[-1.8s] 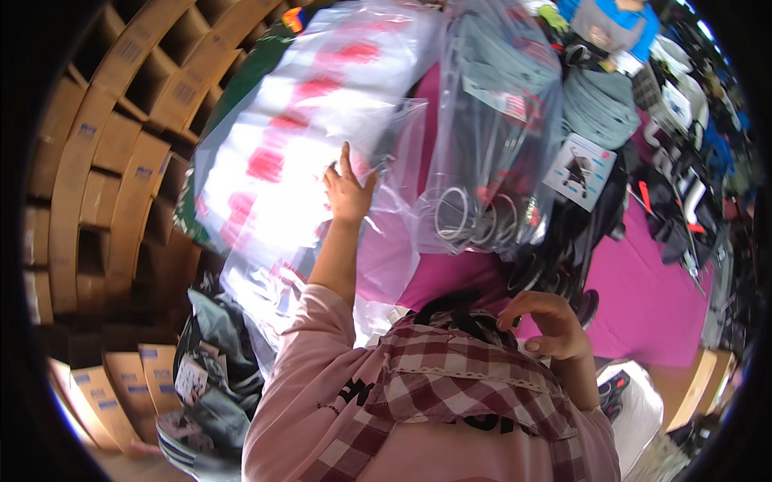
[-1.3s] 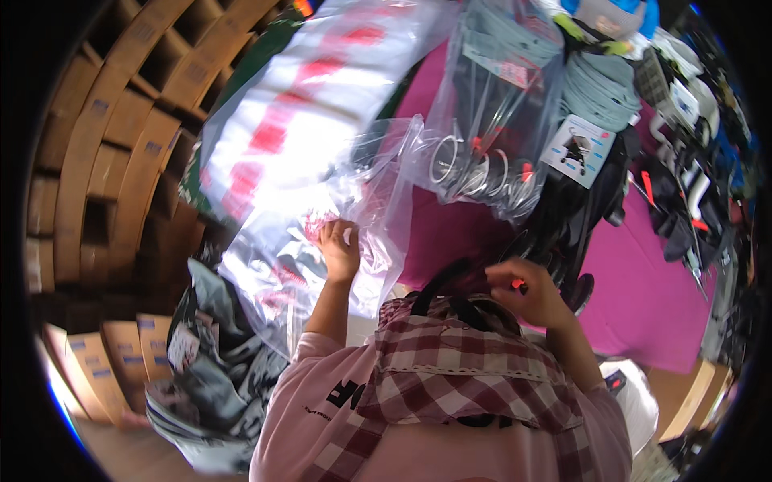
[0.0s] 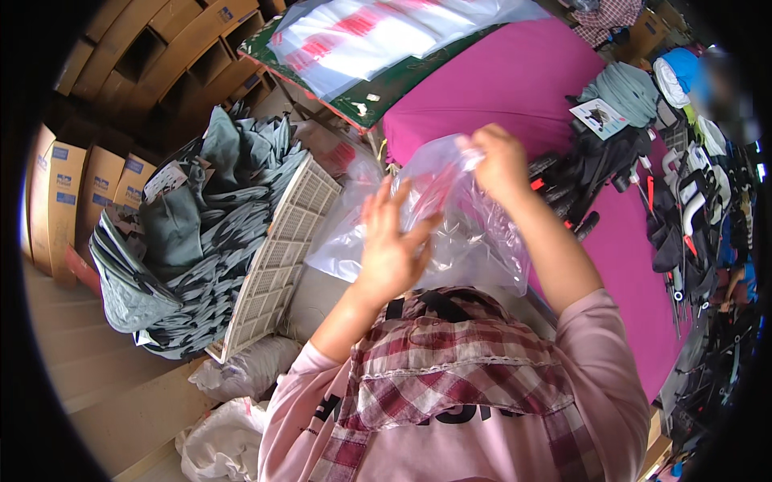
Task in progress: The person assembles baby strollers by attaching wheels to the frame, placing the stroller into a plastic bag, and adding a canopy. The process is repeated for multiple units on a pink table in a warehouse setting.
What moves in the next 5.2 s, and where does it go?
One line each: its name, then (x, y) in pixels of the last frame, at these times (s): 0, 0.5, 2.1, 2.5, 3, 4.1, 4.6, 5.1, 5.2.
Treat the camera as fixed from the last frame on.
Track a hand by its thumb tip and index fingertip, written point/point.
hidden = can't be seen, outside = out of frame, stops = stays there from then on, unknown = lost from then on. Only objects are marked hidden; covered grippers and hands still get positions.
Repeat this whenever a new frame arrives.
clear plastic bag with red print: (440, 217) (450, 199) (456, 182) (454, 200) (460, 184) (377, 129) (480, 163) (504, 127) (518, 129)
folded black stroller with wheels and canopy: (603, 154) (603, 154) (607, 160) (593, 161) (586, 104) stops
left hand: (423, 241)/(435, 219) (411, 211)/(418, 180) (452, 196)/(449, 178) (504, 183)/(501, 166) (452, 161)/(457, 136) (312, 112)/(298, 75) (516, 87)/(512, 75) (573, 43)/(566, 27) (586, 48)/(578, 28)
right hand: (462, 142)/(476, 148) (518, 159)/(530, 142) (585, 219)/(608, 209) (553, 244)/(552, 247) (589, 178)/(594, 174) (434, 172)/(442, 166) (542, 222)/(541, 220) (601, 145)/(601, 142) (621, 138)/(622, 139)

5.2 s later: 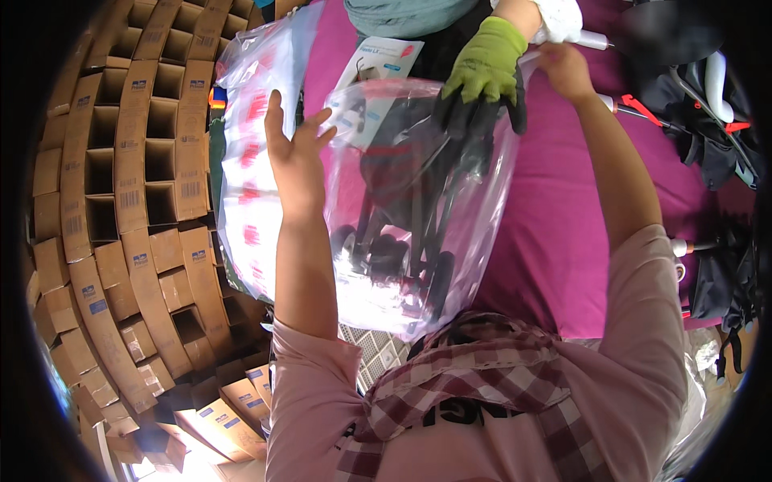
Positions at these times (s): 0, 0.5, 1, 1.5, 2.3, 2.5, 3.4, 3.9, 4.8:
clear plastic bag with red print: (416, 205) (370, 108) stops
black stroller frame without wheels: (724, 275) (724, 275) (724, 275) (737, 283) (580, 403) (598, 417) (646, 318) (654, 334) (625, 271)
left hand: (309, 125)/(280, 101) (299, 250)/(271, 223) (291, 279)/(276, 255) (317, 272)/(311, 254) (394, 312)/(410, 314) (523, 387)/(546, 386) (561, 242)/(568, 235) (535, 228)/(542, 214) (465, 209)/(465, 201)
right hand: (532, 68)/(534, 64) (473, 240)/(457, 243) (650, 261)/(652, 264) (670, 303)/(670, 303) (505, 420)/(508, 427) (518, 399)/(529, 402) (496, 303)/(504, 300) (584, 371)/(594, 375) (686, 320)/(678, 321)

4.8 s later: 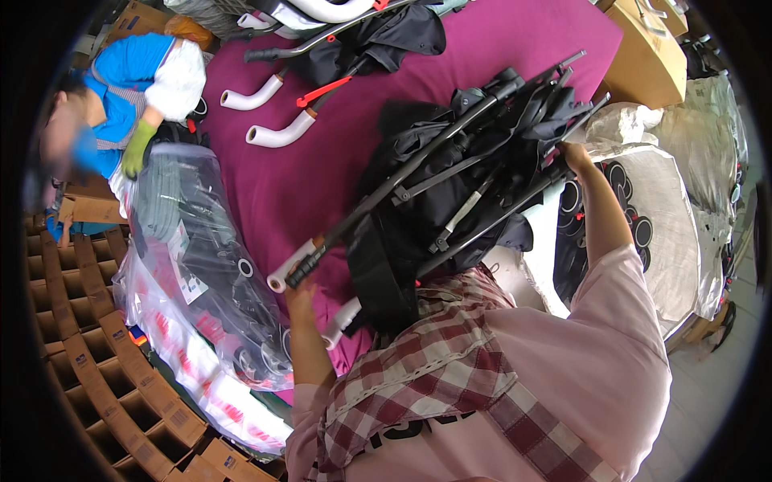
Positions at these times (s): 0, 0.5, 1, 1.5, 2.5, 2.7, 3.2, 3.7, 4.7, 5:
black stroller frame without wheels: (446, 187) (385, 200) (357, 221) (364, 228) (355, 264) (363, 263) (374, 233) (372, 233) (311, 438) (311, 438)
left hand: (303, 278)/(303, 273) (233, 315)/(239, 307) (222, 315)/(230, 293) (296, 293)/(309, 285) (303, 298)/(317, 283) (305, 299)/(313, 277) (320, 341)/(327, 328) (331, 374)/(336, 359) (350, 447)/(347, 448) (376, 477)/outside
right hand: (554, 141)/(551, 150) (505, 171)/(503, 180) (515, 193)/(504, 199) (501, 231)/(499, 233) (547, 277)/(555, 272) (542, 291)/(549, 289) (516, 321)/(519, 318) (505, 303)/(505, 310) (361, 420)/(364, 415) (371, 424)/(371, 419)

